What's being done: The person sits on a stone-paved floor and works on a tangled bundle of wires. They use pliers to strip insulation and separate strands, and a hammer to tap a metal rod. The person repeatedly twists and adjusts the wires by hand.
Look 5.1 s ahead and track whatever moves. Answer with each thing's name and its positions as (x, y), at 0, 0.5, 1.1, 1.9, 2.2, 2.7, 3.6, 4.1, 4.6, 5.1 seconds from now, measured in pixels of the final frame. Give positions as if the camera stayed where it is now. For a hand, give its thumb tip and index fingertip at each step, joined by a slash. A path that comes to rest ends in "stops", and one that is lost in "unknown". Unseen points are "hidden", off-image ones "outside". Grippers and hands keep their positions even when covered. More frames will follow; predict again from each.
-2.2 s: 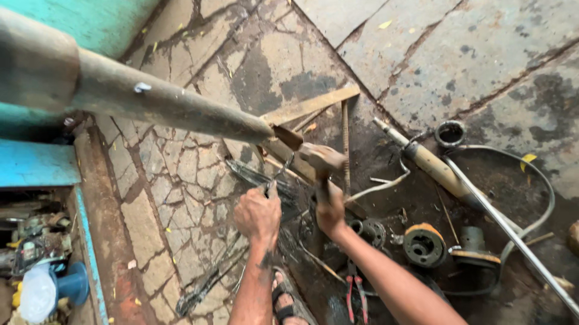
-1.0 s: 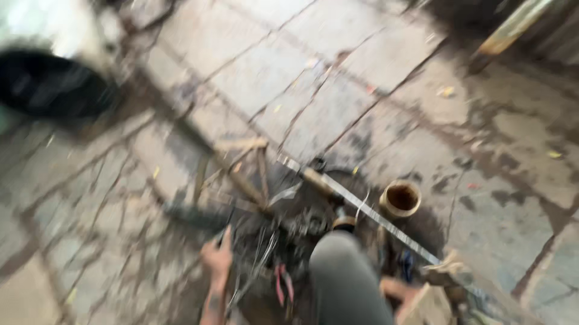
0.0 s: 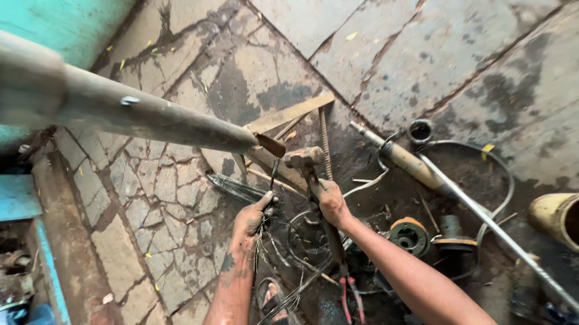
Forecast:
hammer with a dark handle: (316, 187) (303, 184) (315, 180) (326, 178) outside hidden hidden hidden hidden hidden
tangled bundle of dark wires: (264, 215) (260, 220) (254, 204) (251, 200) (249, 240) (256, 297) (346, 310) (335, 300) (323, 296) (337, 308)
left hand: (272, 189)/(279, 197) (268, 194)/(274, 202) (255, 195)/(247, 195) (259, 185)/(251, 187) (250, 222)/(251, 226) (252, 286)/(264, 275) (344, 297)/(357, 288) (327, 281)/(339, 274) (307, 284)/(323, 275) (328, 287)/(343, 285)
right hand: (310, 176)/(308, 188) (298, 171)/(301, 187) (308, 169)/(310, 191) (321, 173)/(324, 189) outside outside (360, 295)/(360, 284) (359, 267)/(355, 260) (354, 273)/(349, 258) (335, 287)/(331, 274)

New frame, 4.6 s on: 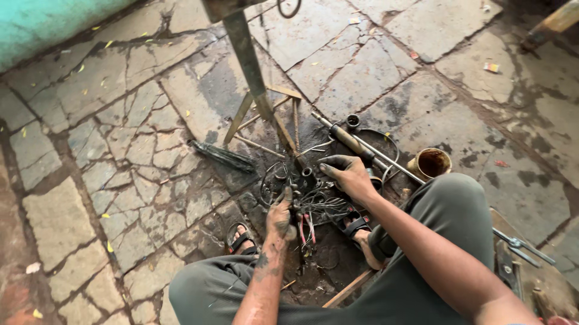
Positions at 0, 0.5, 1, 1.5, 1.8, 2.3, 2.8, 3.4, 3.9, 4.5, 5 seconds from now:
tangled bundle of dark wires: (297, 200) (307, 203) (302, 201) (299, 200) (300, 198) (296, 203) (297, 202) (294, 198) (294, 196) (94, 275) outside
left hand: (288, 189)/(297, 189) (300, 195)/(308, 198) (301, 189)/(309, 189) (296, 188)/(303, 187) (300, 189)/(305, 188) (291, 187)/(299, 186) (292, 190)/(301, 191) (287, 190)/(295, 190) (290, 189)/(297, 188) (63, 293)/(76, 273) outside
right hand: (323, 168)/(319, 163) (311, 177)/(308, 173) (312, 178)/(311, 176) (305, 176)/(304, 175) (308, 176)/(308, 177) (312, 174)/(306, 169) (310, 171)/(309, 173) (309, 170)/(305, 171) (309, 166)/(303, 168) (237, 159)/(204, 185) (149, 252)/(127, 286)

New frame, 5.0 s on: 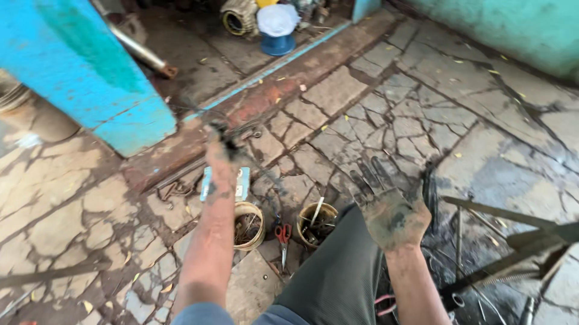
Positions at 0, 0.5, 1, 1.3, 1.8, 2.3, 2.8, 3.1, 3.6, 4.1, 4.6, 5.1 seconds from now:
tangled bundle of dark wires: (231, 147) (343, 119) (466, 286) (475, 319) outside outside outside outside (478, 324) (469, 320) (468, 315) (476, 321)
left hand: (208, 120)/(219, 119) (328, 108)/(332, 109) (474, 260)/(478, 267) (492, 303)/(494, 314) (488, 324)/outside outside outside outside outside (482, 313)/(478, 323) (479, 308)/(477, 316) (480, 309)/(474, 318)
right hand: (420, 189)/(395, 181) (513, 304)/(474, 276) outside outside outside outside outside outside outside outside outside outside

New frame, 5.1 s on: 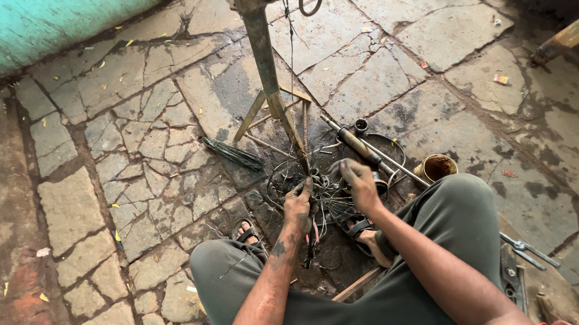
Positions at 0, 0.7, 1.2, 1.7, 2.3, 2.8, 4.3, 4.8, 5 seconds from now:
left hand: (308, 181)/(315, 185) (320, 184)/(324, 186) (316, 182)/(320, 182) (305, 180)/(309, 181) (319, 184)/(319, 182) (309, 181)/(311, 182) (325, 187)/(326, 188) stops
right hand: (343, 162)/(330, 173) (332, 169)/(333, 171) (339, 171)/(334, 164) (331, 172)/(328, 171) (331, 173)/(331, 174) (325, 183)/(324, 180) (342, 159)/(342, 153) (346, 164)/(340, 162) (341, 162)/(339, 162)

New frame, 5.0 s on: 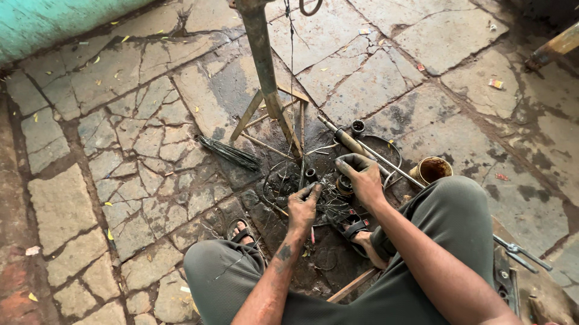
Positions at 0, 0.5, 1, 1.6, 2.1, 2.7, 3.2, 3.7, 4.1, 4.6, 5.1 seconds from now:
left hand: (320, 186)/(321, 186) (320, 186)/(320, 186) (316, 185)/(315, 185) (322, 187)/(320, 186) (309, 180)/(308, 180) (318, 186)/(316, 188) stops
right hand: (339, 163)/(336, 163) (343, 167)/(339, 171) (335, 183)/(332, 180) (334, 171)/(335, 170) (332, 172)/(333, 176) (335, 168)/(334, 167) (334, 170)/(335, 173) (331, 173)/(331, 176) (327, 181)/(327, 175) (332, 175)/(331, 170) (332, 177)/(329, 169)

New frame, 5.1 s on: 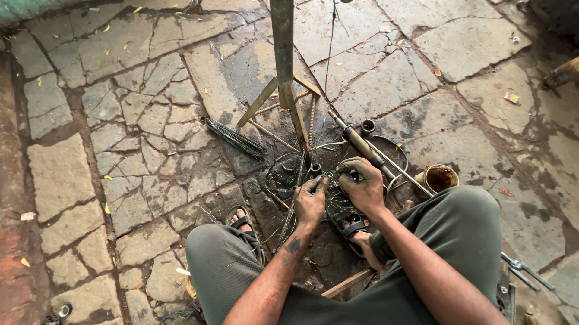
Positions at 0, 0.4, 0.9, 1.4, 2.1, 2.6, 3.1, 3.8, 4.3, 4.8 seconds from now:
left hand: (327, 179)/(322, 183) (325, 178)/(323, 181) (324, 178)/(321, 181) (317, 177)/(318, 181) (326, 180)/(327, 181) (327, 182)/(329, 183) (330, 183)/(328, 186) (346, 191)/(344, 186) (337, 187)/(336, 186) (325, 182)/(328, 185)
right hand: (343, 175)/(341, 167) (339, 177)/(339, 171) (341, 173)/(345, 164) (341, 178)/(340, 169) (352, 163)/(348, 159) (351, 165)/(349, 158) (355, 159)/(352, 158) (360, 161)/(357, 157) (365, 159)/(357, 150) (355, 167)/(351, 149)

